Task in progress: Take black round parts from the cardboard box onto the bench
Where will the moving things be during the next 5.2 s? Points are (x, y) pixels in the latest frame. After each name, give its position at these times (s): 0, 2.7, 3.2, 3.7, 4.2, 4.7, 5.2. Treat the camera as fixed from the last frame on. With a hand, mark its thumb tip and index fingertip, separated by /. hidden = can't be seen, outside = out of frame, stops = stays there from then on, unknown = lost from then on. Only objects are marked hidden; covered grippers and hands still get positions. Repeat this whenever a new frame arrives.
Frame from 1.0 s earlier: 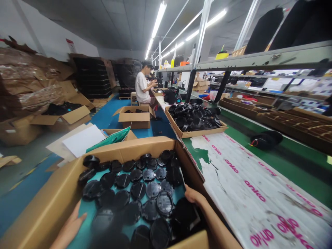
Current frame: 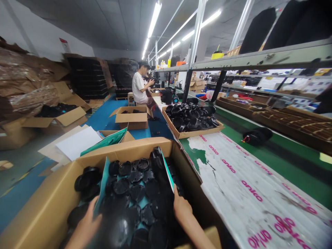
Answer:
teal printed cardboard sheet: (135, 207) (139, 189) (142, 187) (134, 188) (132, 187) (131, 188) (130, 194)

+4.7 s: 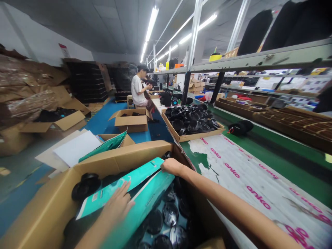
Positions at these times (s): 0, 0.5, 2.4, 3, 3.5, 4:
teal printed cardboard sheet: (130, 197) (130, 204) hidden (164, 171) (265, 181) (321, 185)
left hand: (132, 203)/(127, 203) (97, 217)/(99, 211) unknown

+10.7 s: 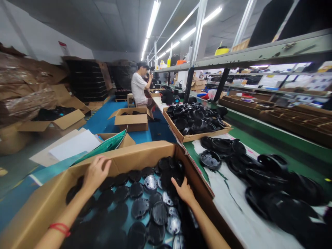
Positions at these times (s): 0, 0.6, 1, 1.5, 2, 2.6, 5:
handful of black round parts: (171, 173) (171, 167) (169, 167) (151, 172) outside outside hidden
left hand: (110, 162)/(109, 160) (168, 167)/(164, 163) (166, 170)/(163, 166) (159, 172)/(144, 161) unknown
right hand: (175, 180)/(180, 179) (170, 172)/(175, 170) (166, 173)/(170, 172) (146, 188)/(157, 179) unknown

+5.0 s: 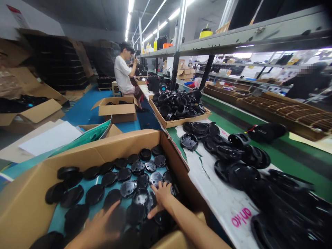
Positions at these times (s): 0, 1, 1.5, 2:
black round plastic part: (115, 220) (111, 200) (141, 174) (185, 135)
black round plastic part: (157, 181) (158, 186) (158, 186) (218, 176)
left hand: (115, 231)/(117, 204) (113, 204)/(111, 207) unknown
right hand: (154, 206)/(152, 183) (149, 207)/(152, 194) (152, 204)/(154, 199) (226, 193)/(229, 181)

